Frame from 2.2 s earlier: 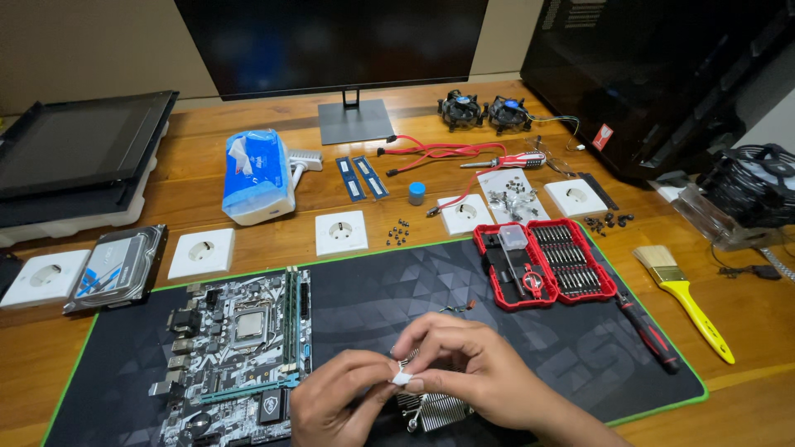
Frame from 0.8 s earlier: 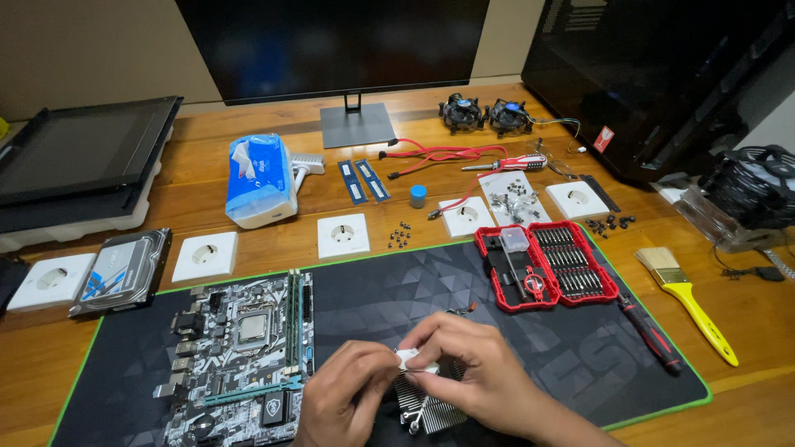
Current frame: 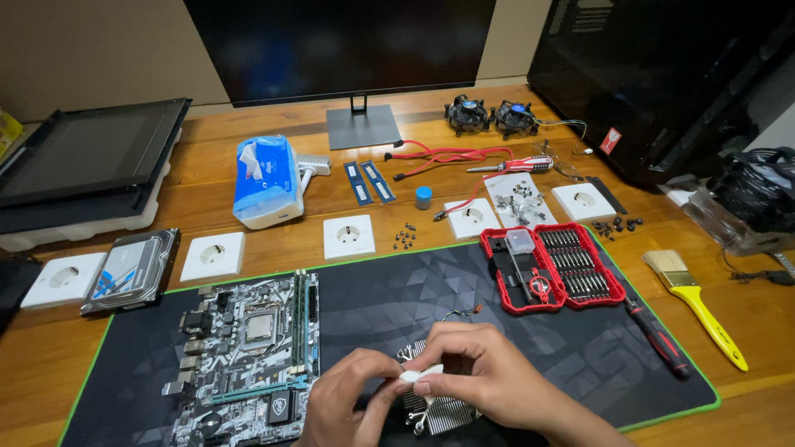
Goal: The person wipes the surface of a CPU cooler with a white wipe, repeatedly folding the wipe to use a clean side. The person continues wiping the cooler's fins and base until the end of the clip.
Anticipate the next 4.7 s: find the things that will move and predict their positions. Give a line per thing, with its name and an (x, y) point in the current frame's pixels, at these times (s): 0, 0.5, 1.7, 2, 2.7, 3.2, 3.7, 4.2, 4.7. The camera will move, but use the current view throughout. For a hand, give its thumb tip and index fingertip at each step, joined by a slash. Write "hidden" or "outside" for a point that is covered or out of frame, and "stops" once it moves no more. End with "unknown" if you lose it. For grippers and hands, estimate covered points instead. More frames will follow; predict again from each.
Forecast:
small white wipe: (419, 374) (418, 367) (410, 359) (410, 365) (418, 359) (461, 378) (446, 372) (448, 379) (448, 360)
left hand: (406, 378)/(396, 372) (407, 381)/(401, 373) (399, 366)/(397, 366) (392, 369)/(394, 372) (397, 371)/(398, 382) outside/(416, 334) (444, 446)/(424, 345) stops
right hand: (413, 388)/(406, 373) (412, 375)/(404, 368) (407, 363)/(404, 365) (407, 371)/(401, 364) (411, 372)/(405, 366) (463, 385)/(456, 377) (453, 372)/(443, 365) (458, 383)/(447, 380) (447, 364)/(443, 355)

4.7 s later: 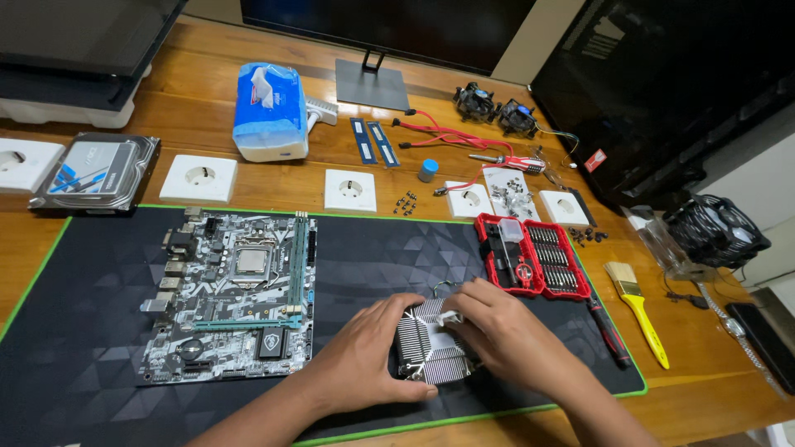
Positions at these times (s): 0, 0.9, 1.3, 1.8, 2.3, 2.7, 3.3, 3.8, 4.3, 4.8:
small white wipe: (448, 319) (447, 320) (445, 323) (442, 313) (453, 319) (439, 318) (439, 329) (437, 340) (436, 335) (446, 343)
right hand: (448, 323)/(443, 314) (457, 322)/(444, 315) (453, 324)/(445, 320) (448, 313)/(449, 314) (455, 324)/(448, 314) (440, 321)/(439, 316) (441, 332)/(450, 334) (452, 340)/(454, 348) (450, 332)/(458, 344) (460, 348)/(463, 354)

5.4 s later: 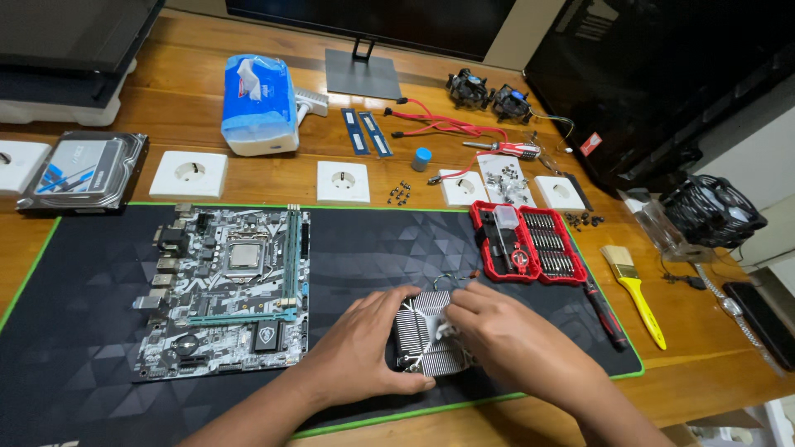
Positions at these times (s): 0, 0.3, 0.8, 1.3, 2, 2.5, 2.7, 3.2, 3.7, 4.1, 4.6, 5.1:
small white wipe: (445, 330) (450, 328) (450, 329) (449, 332) (434, 331) (430, 316) (431, 331) (448, 322) (450, 332) (433, 317) (440, 321) (449, 324)
right hand: (460, 333)/(470, 342) (459, 327)/(471, 338) (463, 325)/(472, 339) (463, 332)/(474, 344) (448, 334)/(455, 341) (449, 319)/(448, 326) (446, 334)/(454, 343) (472, 323)/(470, 333) (454, 334)/(472, 339) (446, 320)/(448, 326) (457, 319)/(458, 327) (459, 325)/(477, 337)

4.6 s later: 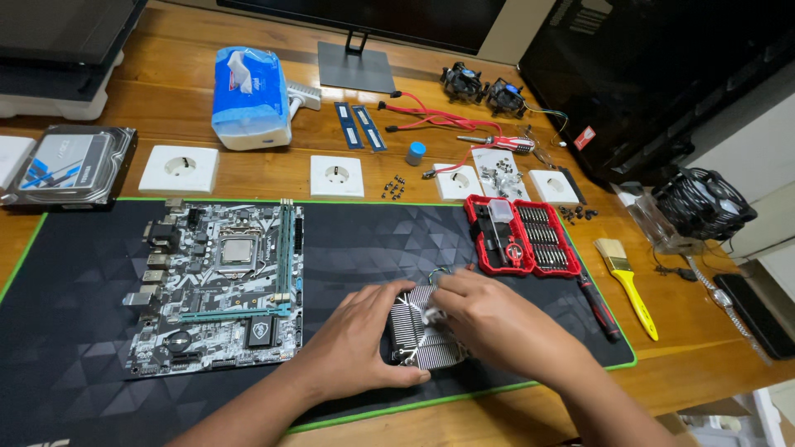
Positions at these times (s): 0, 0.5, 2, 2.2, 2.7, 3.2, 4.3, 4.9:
right hand: (450, 314)/(451, 322) (452, 320)/(470, 331) (450, 314)/(450, 320) (435, 316)/(447, 318) (440, 317)/(446, 324) (430, 317)/(436, 320) (445, 328)/(447, 333) (455, 325)/(460, 325)

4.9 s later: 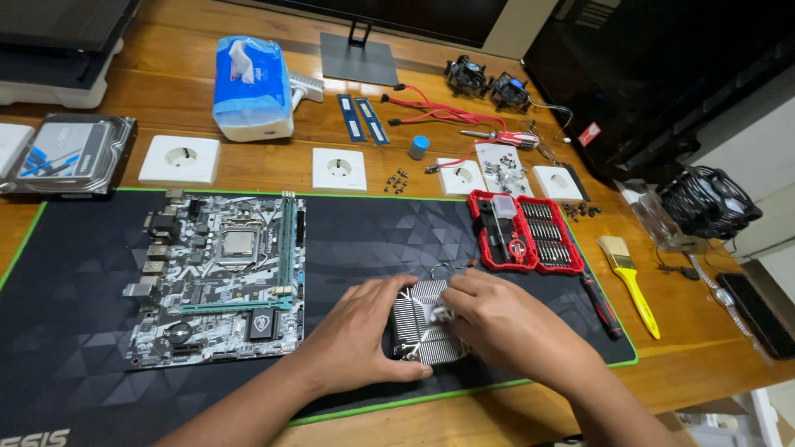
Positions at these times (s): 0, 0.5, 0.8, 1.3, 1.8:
right hand: (458, 321)/(462, 321) (440, 321)/(452, 326) (447, 329)/(452, 330) (459, 314)/(469, 319) (463, 314)/(472, 325)

